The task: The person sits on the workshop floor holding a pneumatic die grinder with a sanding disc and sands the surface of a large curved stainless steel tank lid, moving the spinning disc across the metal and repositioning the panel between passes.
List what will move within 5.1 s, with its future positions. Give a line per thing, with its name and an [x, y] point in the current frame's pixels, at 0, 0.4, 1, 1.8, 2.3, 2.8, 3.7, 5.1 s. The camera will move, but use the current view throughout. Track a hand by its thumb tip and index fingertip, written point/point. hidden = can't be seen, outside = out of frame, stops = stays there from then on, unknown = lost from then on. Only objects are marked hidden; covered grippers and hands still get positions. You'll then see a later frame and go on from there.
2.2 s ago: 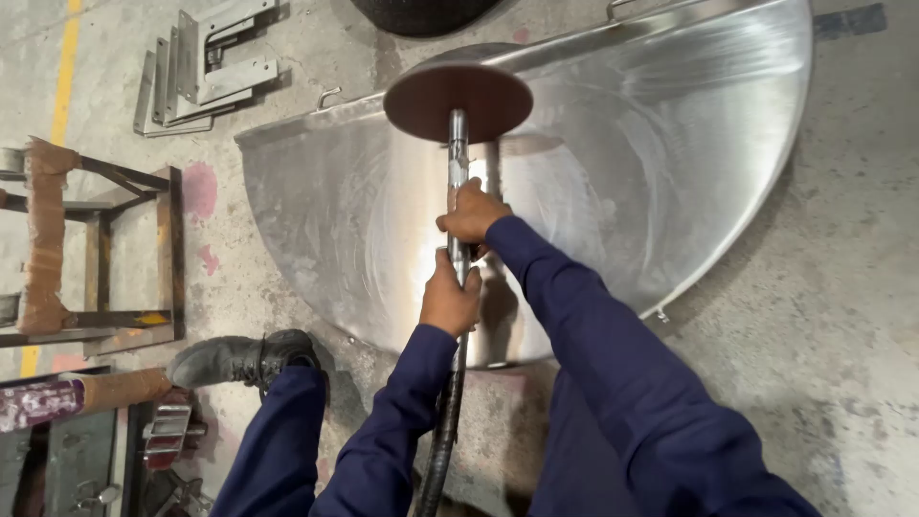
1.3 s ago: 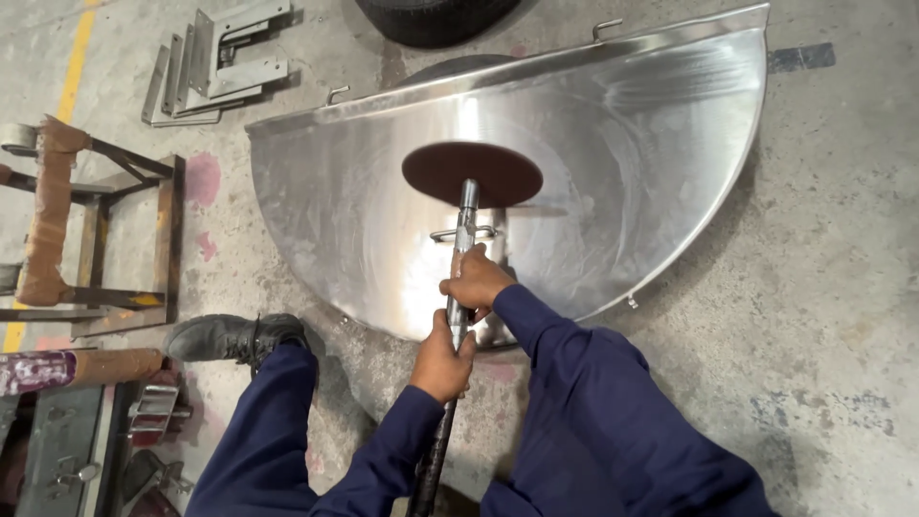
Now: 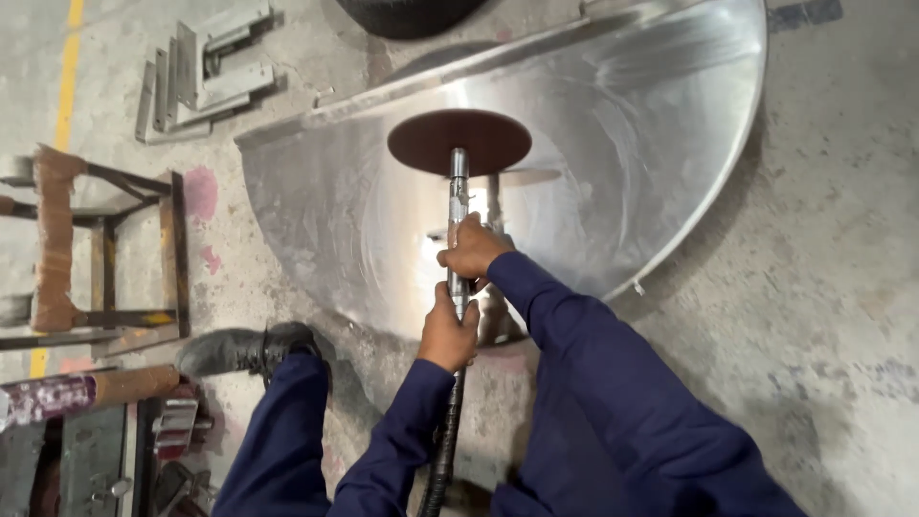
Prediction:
flexible-shaft grinder with brown sanding disc: [458, 238] [464, 291] [450, 192] [471, 198] [478, 268] [396, 243] [327, 300] [295, 405]
left hand: [477, 303]/[457, 292] [481, 362]/[461, 349] [465, 252]/[447, 242] [483, 257]/[466, 248] [491, 335]/[473, 325] [403, 341]/[386, 303] [338, 376]/[339, 355] outside
right hand: [441, 258]/[471, 226] [446, 308]/[478, 281] [434, 208]/[471, 180] [455, 212]/[489, 192] [462, 287]/[500, 253] [411, 301]/[415, 275] [312, 326]/[343, 319] [281, 407]/[288, 386]

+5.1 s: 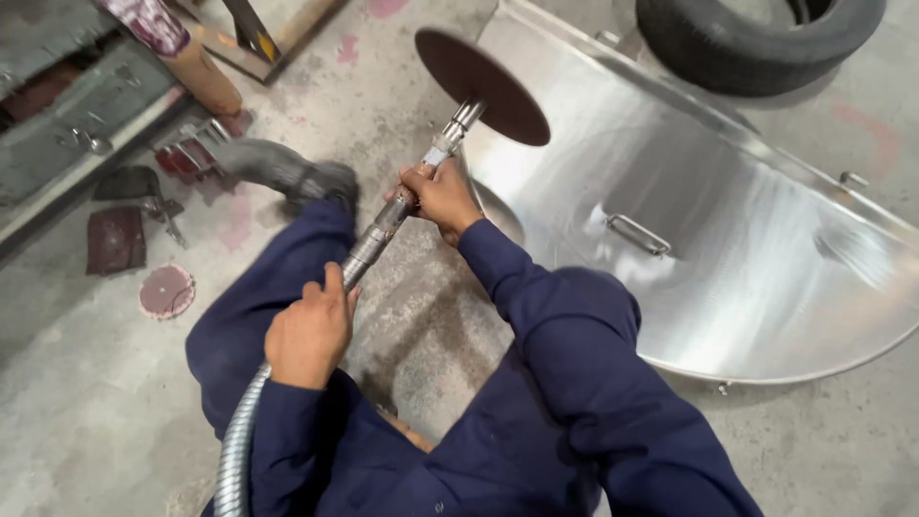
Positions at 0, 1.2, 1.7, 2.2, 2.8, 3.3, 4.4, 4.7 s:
flexible-shaft grinder with brown sanding disc: [419, 178] [370, 131] [392, 45] outside outside outside outside outside
left hand: [362, 288]/[332, 270] [331, 222]/[311, 222] [360, 128]/[338, 127] [383, 52]/[362, 50] [425, 35]/[404, 30] [430, 38]/[410, 36] [440, 58]/[422, 55] [440, 55]/[421, 52]
right hand: [403, 168]/[416, 161] [351, 129]/[377, 129] [380, 45]/[398, 47] outside outside outside outside outside

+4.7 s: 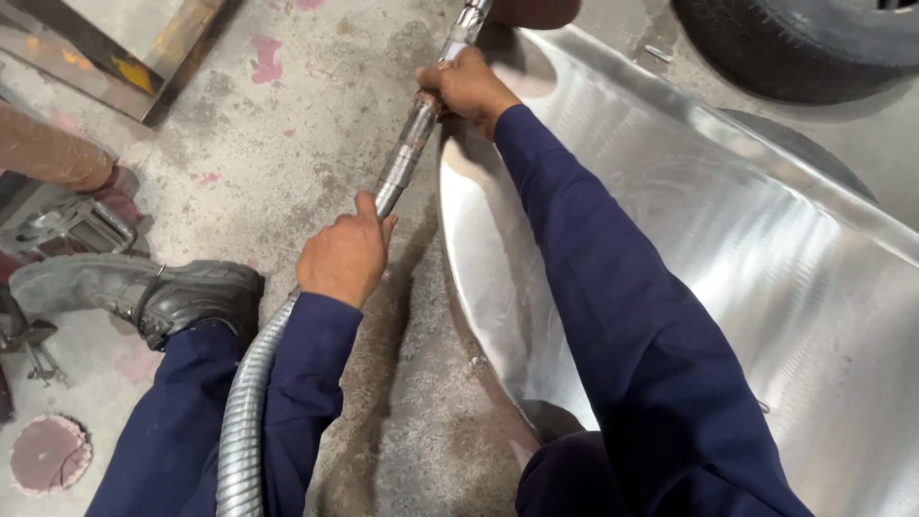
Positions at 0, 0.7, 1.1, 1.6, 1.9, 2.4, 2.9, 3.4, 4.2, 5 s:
flexible-shaft grinder with brown sanding disc: [438, 83] [366, 211] [319, 292] [287, 297] [301, 195] [382, 96] [341, 214] [264, 368] [263, 344] [420, 118]
left hand: [395, 225]/[362, 219] [326, 382]/[287, 376] [262, 495]/[221, 489] [214, 502]/[177, 493] [242, 385]/[205, 369] [317, 255]/[295, 225] [287, 402]/[248, 376] outside outside [347, 279]/[309, 250]
right hand: [416, 76]/[427, 81] [343, 206]/[371, 185] [293, 292]/[337, 255] [260, 300]/[302, 270] [286, 186]/[299, 205] [371, 65]/[368, 88] [320, 203]/[346, 198] [236, 366]/[287, 326] [228, 354]/[299, 306] [399, 113]/[402, 127]

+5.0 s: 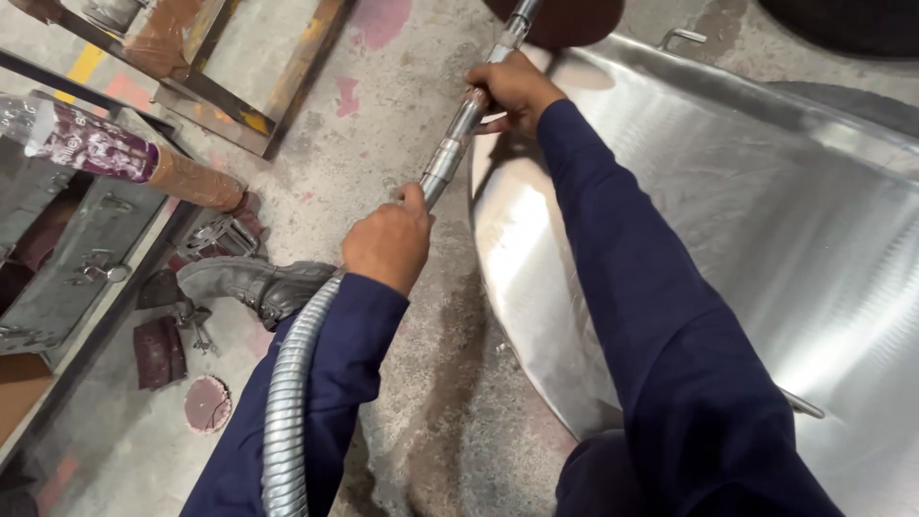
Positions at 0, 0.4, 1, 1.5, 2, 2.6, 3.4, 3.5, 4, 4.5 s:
flexible-shaft grinder with brown sanding disc: [485, 82] [433, 165] [328, 372] [296, 383] [326, 243] [343, 206] [288, 392] [281, 396] [287, 383] [353, 246]
left hand: [431, 220]/[401, 198] [382, 311]/[353, 301] outside outside/[226, 516] [275, 376]/[262, 358] [306, 327]/[295, 303] outside/[232, 508] outside outside/[229, 508] [307, 392]/[282, 380]
right hand: [469, 80]/[471, 91] [413, 165]/[420, 173] [309, 366]/[343, 342] [276, 379]/[307, 366] [325, 230]/[344, 230] [337, 187]/[344, 204] [280, 376]/[295, 376] [275, 386]/[292, 385] [268, 378]/[299, 365] [339, 237]/[364, 237]

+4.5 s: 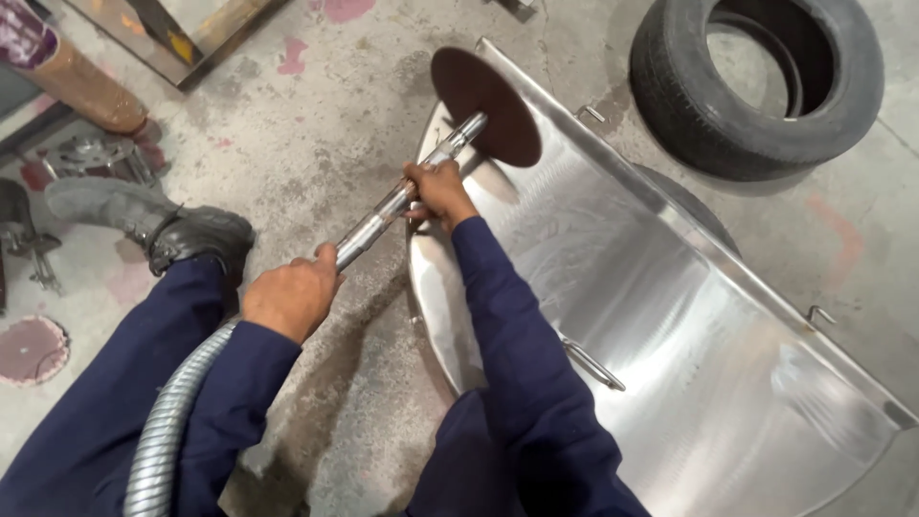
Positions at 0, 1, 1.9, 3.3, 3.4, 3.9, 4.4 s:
flexible-shaft grinder with brown sanding disc: [422, 172] [429, 207] [324, 286] [490, 145] [469, 163] [352, 268] [322, 286]
left hand: [342, 282]/[318, 266] [343, 317]/[317, 300] [217, 421]/[187, 404] [418, 227]/[399, 207] [395, 255]/[373, 238] [254, 395]/[225, 377] [208, 426]/[179, 403]
right hand: [406, 164]/[418, 174] [409, 200]/[435, 203] [301, 279]/[369, 264] [465, 147]/[465, 150] [445, 157]/[464, 165] [331, 260]/[390, 249] [296, 276]/[355, 264]

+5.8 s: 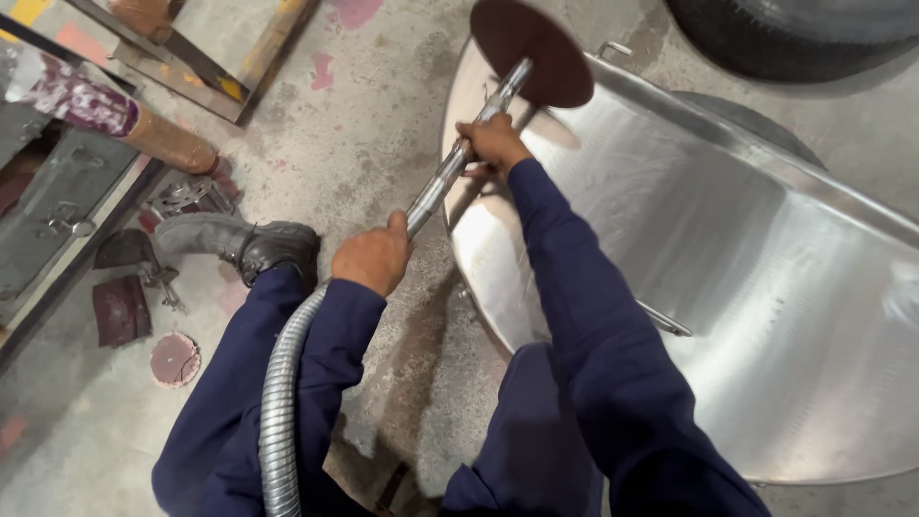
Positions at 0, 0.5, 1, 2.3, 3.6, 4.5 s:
flexible-shaft grinder with brown sanding disc: [474, 134] [353, 239] [294, 280] [463, 85] [347, 281] [501, 94]
left hand: [412, 243]/[390, 230] [300, 363]/[278, 348] [239, 397]/[214, 388] [385, 183]/[378, 175] [273, 411]/[250, 394] [431, 200]/[415, 183]
right hand: [460, 125]/[473, 132] [336, 235]/[363, 230] [277, 274]/[296, 277] [447, 79]/[457, 90] [326, 276]/[384, 256] [485, 89]/[496, 100]

